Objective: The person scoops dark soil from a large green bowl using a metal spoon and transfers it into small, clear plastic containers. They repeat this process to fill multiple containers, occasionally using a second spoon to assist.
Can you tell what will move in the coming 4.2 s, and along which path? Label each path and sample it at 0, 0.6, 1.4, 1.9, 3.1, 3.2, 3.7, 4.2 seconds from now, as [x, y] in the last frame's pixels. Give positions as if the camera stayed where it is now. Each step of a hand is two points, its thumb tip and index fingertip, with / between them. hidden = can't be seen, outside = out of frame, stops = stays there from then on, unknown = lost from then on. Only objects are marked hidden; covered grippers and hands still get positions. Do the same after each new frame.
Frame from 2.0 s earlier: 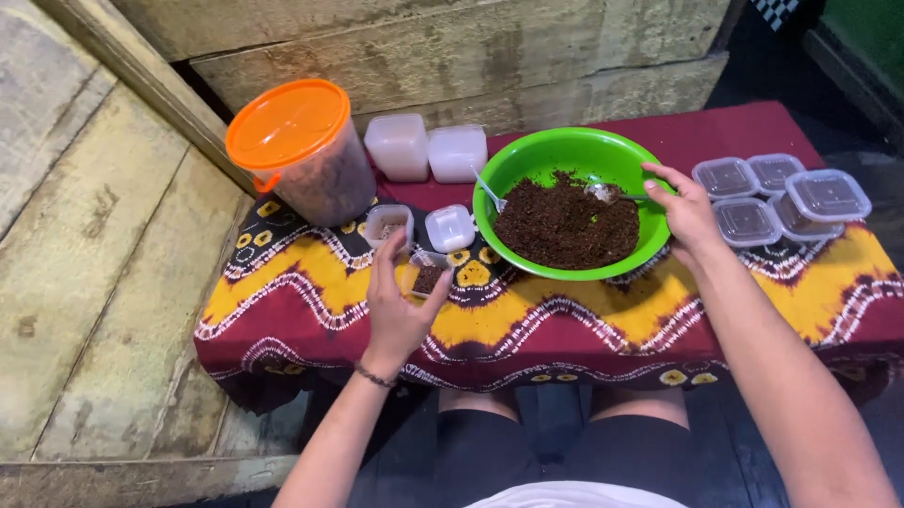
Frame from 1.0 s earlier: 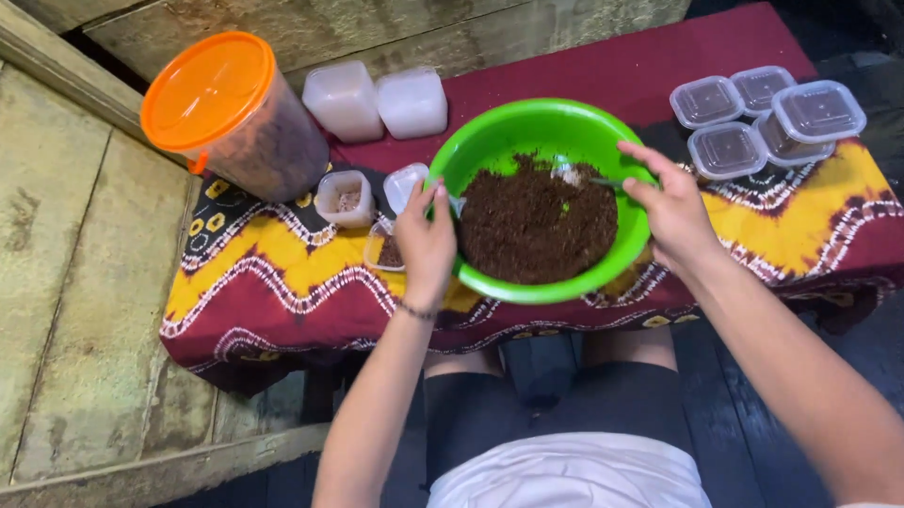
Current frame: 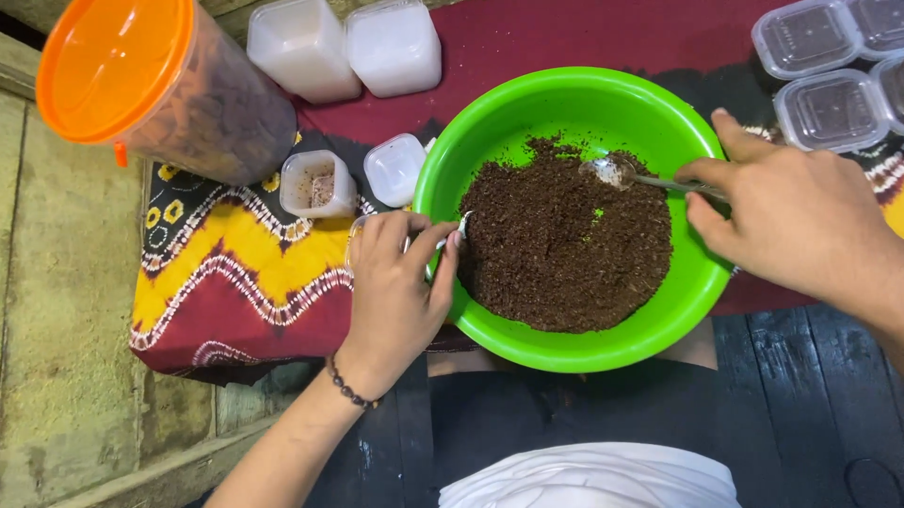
metal spoon: [650, 181] [478, 108] [449, 108] [453, 86] [562, 180] [568, 186] [544, 154] [568, 150]
white plastic spoon: [453, 233] [451, 190] [454, 190] [457, 187] [476, 216] [480, 217] [476, 223] [443, 220]
left hand: [456, 238]/[455, 228] [452, 191]/[455, 179] [456, 200]/[455, 190] [457, 197]/[458, 189] [474, 238]/[473, 232] [478, 238]/[478, 234] [477, 246]/[479, 242] [438, 243]/[434, 235]
right hand: [693, 200]/[682, 178] [643, 167]/[631, 156] [538, 138]/[545, 138] [547, 132]/[556, 131] unknown

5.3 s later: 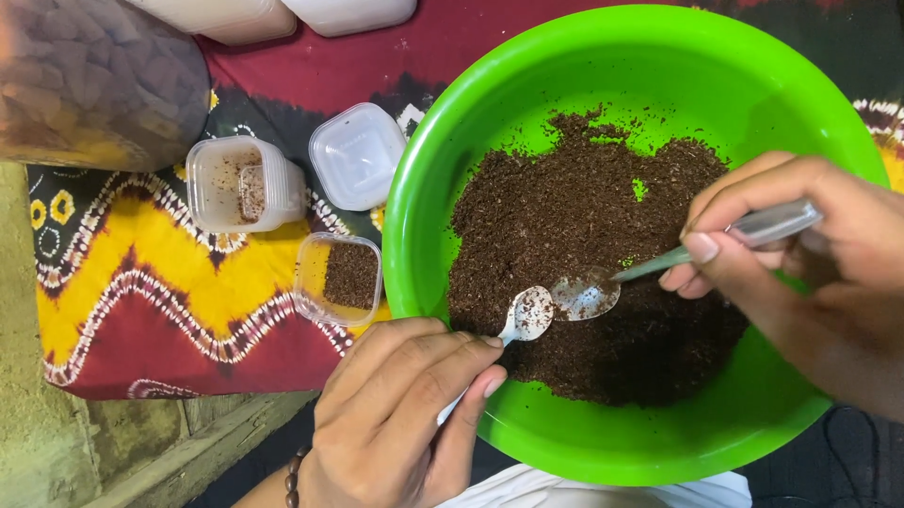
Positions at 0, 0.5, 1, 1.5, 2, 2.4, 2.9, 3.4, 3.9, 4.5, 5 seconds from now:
metal spoon: [670, 260] [702, 247] [713, 295] [716, 300] [712, 294] [709, 294] [711, 287] [716, 292] [726, 295] [715, 303] [698, 350]
white plastic spoon: [506, 339] [442, 344] [478, 410] [479, 396] [487, 394] [468, 398] [477, 407] [509, 397] [505, 400] [439, 382] [446, 378]
left hand: [499, 371]/[493, 354] [409, 370]/[412, 353] [405, 474]/[416, 462] [425, 468]/[426, 427] [425, 468]/[427, 434] [403, 472]/[406, 435] [421, 467]/[428, 452] [466, 470]/[461, 439] [466, 479]/[458, 442] [367, 449]/[381, 414] [381, 437]/[392, 411]
right hand: [693, 242]/[703, 229] [747, 213]/[745, 223] [790, 258]/[762, 264] [795, 257]/[756, 306] [792, 248]/[767, 248] [789, 251]/[765, 257] [783, 241]/[766, 242] [777, 248]/[757, 271] [784, 261]/[768, 269] [769, 278]/[740, 289] [810, 343]/[783, 331]

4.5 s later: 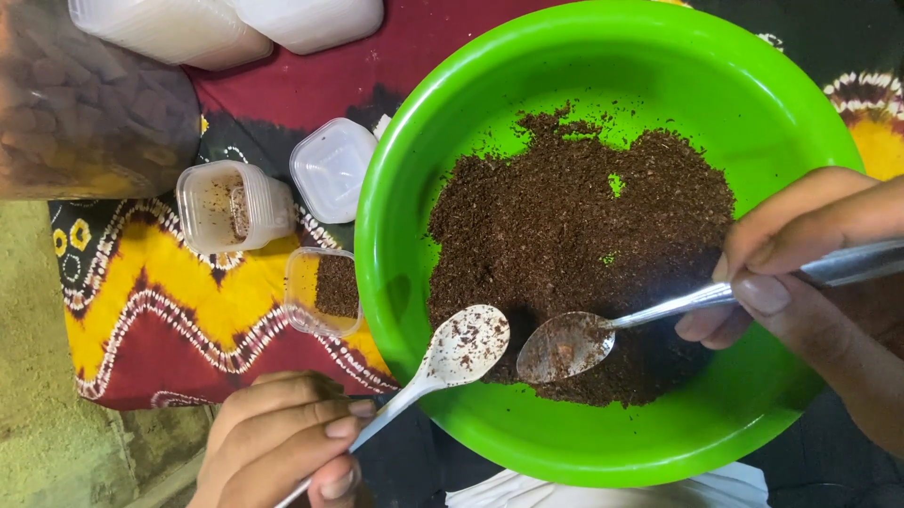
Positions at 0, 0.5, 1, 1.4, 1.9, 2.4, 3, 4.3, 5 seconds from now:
metal spoon: [692, 301] [670, 343] [679, 353] [683, 344] [682, 339] [688, 340] [686, 340] hidden [679, 336]
white plastic spoon: [410, 392] [422, 384] [503, 420] [485, 409] [471, 407] [490, 383] [493, 379] hidden [423, 364]
left hand: [335, 461]/[354, 425] [356, 447]/[372, 420] [433, 492]/[443, 462] [431, 474]/[428, 457] [410, 483]/[414, 458] [446, 451]/[446, 430] [451, 450]/[448, 424] unknown
right hand: [744, 273]/[719, 285] [784, 340]/[761, 328] [761, 371]/[765, 369] [756, 358]/[768, 354] [762, 356]/[771, 343] [749, 370]/[752, 338] [745, 371]/[749, 354] unknown

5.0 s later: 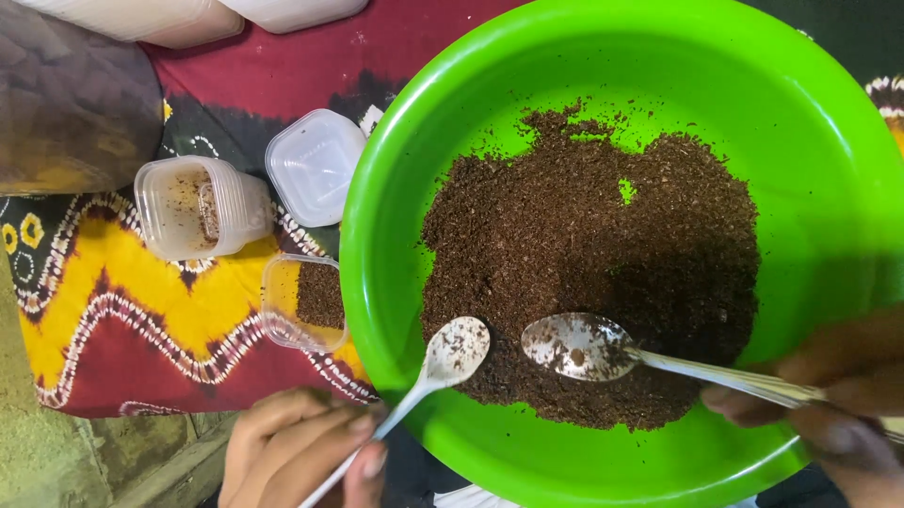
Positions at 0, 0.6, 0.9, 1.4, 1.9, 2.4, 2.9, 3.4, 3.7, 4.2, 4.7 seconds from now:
metal spoon: [699, 373] [669, 330] [645, 311] [557, 322] stops
white plastic spoon: [417, 395] [416, 385] [415, 391] [397, 404] stops
left hand: [372, 438]/[370, 418] [395, 401]/[357, 392] [401, 427]/[373, 416] [395, 460]/[371, 440] [389, 472]/[367, 442] [387, 487]/[370, 462] [496, 490]/[481, 477] outside/[501, 482] outside/[501, 482] outside/[505, 480] outside/[512, 470]
right hand: [806, 418]/[785, 403] [694, 358]/[717, 319] [701, 325]/[714, 302] [645, 329]/[614, 325] [602, 322]/[597, 315] [560, 360]/[548, 349] [553, 449]/[546, 441] [556, 470]/[533, 456] [552, 474]/[526, 458] [558, 467]/[541, 458] [588, 470]/[560, 449]

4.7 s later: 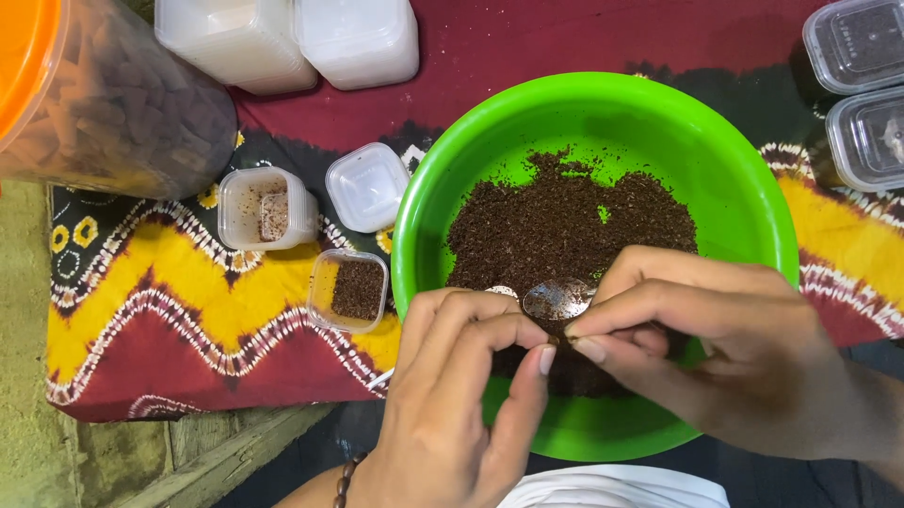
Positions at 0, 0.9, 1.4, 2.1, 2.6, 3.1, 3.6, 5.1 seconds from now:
metal spoon: [562, 299] [562, 299] [562, 299] [622, 288] [620, 287] [674, 289] [640, 313] [679, 240]
white plastic spoon: [497, 294] [497, 294] [497, 294] [481, 319] [461, 335] [476, 331] [492, 334] [435, 335]
left hand: [542, 354]/[539, 334] [548, 370]/[552, 361] [533, 338]/[531, 320] [496, 335]/[465, 296] [418, 363]/[380, 391] [448, 335]/[424, 328] [472, 320]/[455, 311] [454, 321]/[430, 308]
right hand: [587, 349]/[568, 339] [605, 350]/[584, 358] [590, 314]/[581, 319] [650, 294]/[676, 276] [689, 291]/[718, 273] [722, 304]/[755, 301] [678, 324]/[719, 336] [716, 256]/[717, 267]

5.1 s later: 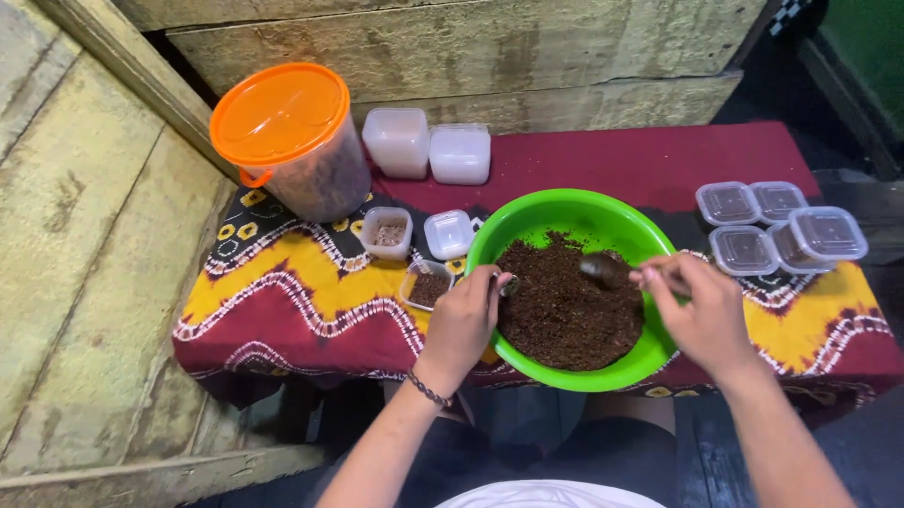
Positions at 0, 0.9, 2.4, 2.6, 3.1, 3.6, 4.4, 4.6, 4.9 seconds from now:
metal spoon: [630, 275] [596, 242] [555, 293] [594, 265] [618, 331] [623, 299] [599, 344] [577, 334] [576, 278]
white plastic spoon: [503, 282] [485, 257] [493, 253] [492, 253] [506, 262] stops
left hand: [510, 285]/[498, 276] [481, 253]/[479, 242] [490, 256]/[488, 245] [486, 253]/[490, 246] [500, 261]/[504, 255] [496, 262]/[501, 257] [497, 260]/[501, 253] stops
right hand: [646, 278]/[648, 285] [637, 270]/[633, 247] [620, 314]/[583, 287] [646, 290]/[635, 275] [682, 325]/[650, 322] [703, 297]/[667, 290] [666, 340]/[622, 335] [640, 336]/[601, 326] [636, 297]/[601, 276]

